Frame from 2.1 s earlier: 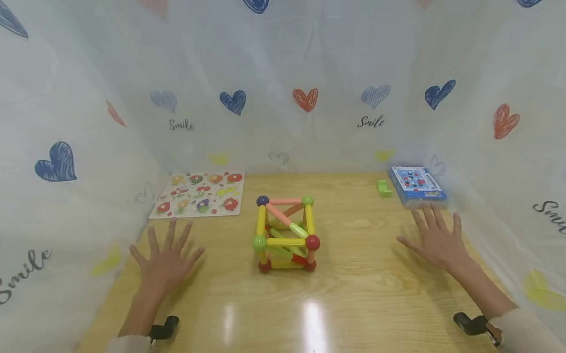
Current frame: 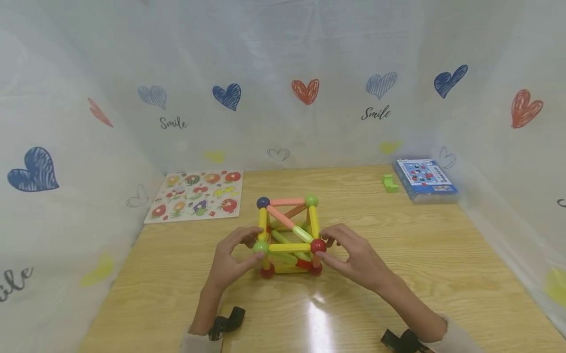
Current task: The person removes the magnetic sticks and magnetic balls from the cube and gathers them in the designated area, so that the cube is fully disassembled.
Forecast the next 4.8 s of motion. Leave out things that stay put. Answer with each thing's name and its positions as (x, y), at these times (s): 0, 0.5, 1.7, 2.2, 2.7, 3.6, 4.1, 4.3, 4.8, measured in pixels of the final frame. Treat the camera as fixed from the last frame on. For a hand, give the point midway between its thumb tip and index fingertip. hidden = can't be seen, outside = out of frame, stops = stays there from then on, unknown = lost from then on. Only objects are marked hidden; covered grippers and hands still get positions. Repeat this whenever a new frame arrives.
red magnetic ball: (318, 246) (319, 247) (323, 244) (325, 242) (341, 253) (344, 219) (346, 207) (355, 205) (337, 184)
short red magnetic stick: hidden hidden (312, 237) (316, 243) (322, 245) (340, 207) stops
right hand: (316, 250) (311, 253) (317, 249) (318, 247) (328, 253) (340, 209) (341, 209) (344, 205) (334, 188)

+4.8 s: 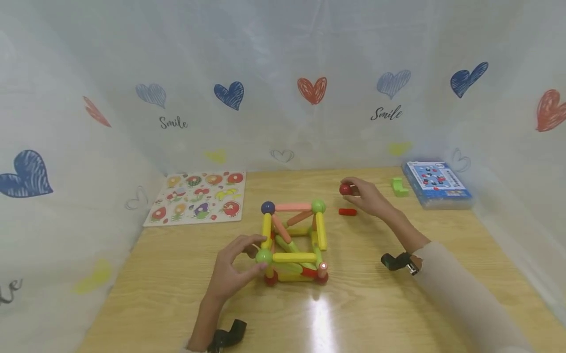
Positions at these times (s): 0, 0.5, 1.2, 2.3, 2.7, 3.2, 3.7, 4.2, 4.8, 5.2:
red magnetic ball: (345, 189) (317, 185) (307, 182) (313, 186) (313, 186) (313, 186) (313, 186) (329, 194) (321, 188) (308, 186)
yellow magnetic stick: (321, 230) (321, 230) (321, 230) (321, 230) (319, 229) (332, 220) (339, 227) (339, 200) (328, 198) (316, 194)
right hand: (341, 192) (315, 188) (307, 183) (327, 186) (321, 234) (335, 233) (340, 231) (340, 204) (328, 205) (324, 204)

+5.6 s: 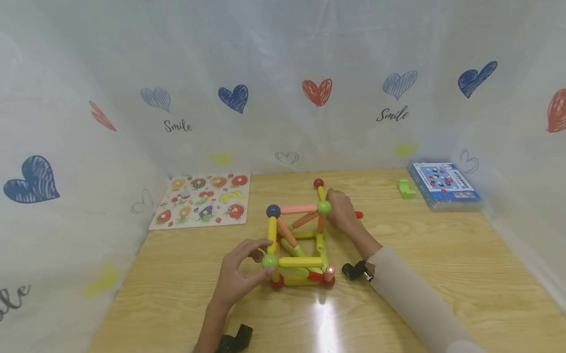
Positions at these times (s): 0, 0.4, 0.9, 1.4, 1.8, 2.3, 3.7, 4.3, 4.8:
pink magnetic stick: (330, 274) (330, 274) (330, 274) (330, 274) (329, 274) (346, 274) (335, 193) (328, 195) (326, 194)
right hand: (326, 206) (321, 203) (331, 200) (340, 228) (327, 277) (352, 278) (336, 195) (329, 200) (329, 202)

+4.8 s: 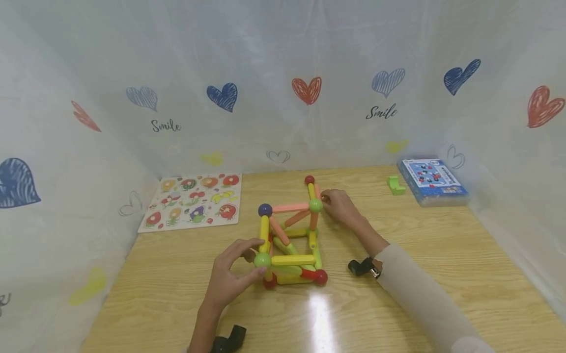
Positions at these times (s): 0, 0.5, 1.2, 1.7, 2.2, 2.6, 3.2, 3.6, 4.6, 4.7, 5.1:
yellow magnetic stick: (313, 240) (313, 240) (313, 240) (319, 238) (337, 237) (341, 214) (338, 198) (335, 192) (327, 192) stops
right hand: (321, 200) (341, 211) (326, 233) (319, 249) (341, 241) (345, 218) (340, 201) (336, 195) (332, 198) (331, 199) (325, 202)

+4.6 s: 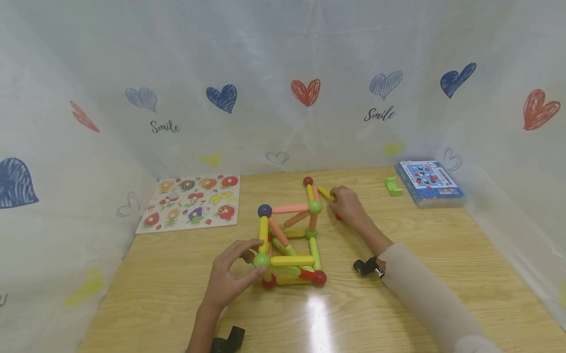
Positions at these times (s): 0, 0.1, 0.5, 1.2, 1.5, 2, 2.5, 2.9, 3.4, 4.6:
yellow magnetic stick: (292, 261) (292, 261) (292, 261) (292, 261) (292, 261) (292, 261) (292, 261) (303, 259) (323, 240) (337, 198)
right hand: (330, 199) (329, 200) (324, 203) (329, 210) (327, 223) (319, 245) (303, 269) (312, 263) (334, 245) (341, 201)

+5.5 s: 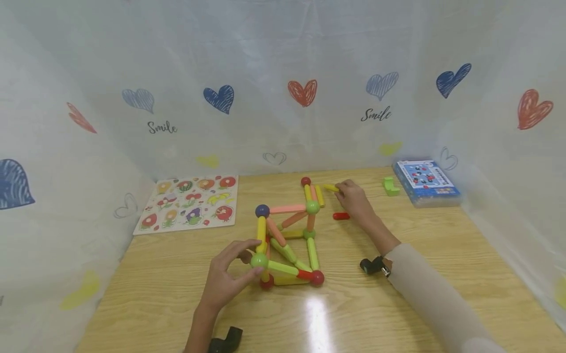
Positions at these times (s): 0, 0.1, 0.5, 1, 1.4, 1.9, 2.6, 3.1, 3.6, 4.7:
green magnetic ball: (312, 207) (312, 207) (312, 207) (312, 207) (312, 207) (312, 207) (312, 208) (314, 209) (313, 208) (324, 178)
right hand: (334, 192) (334, 192) (332, 198) (328, 203) (326, 201) (310, 204) (301, 213) (303, 215) (301, 213) (319, 178)

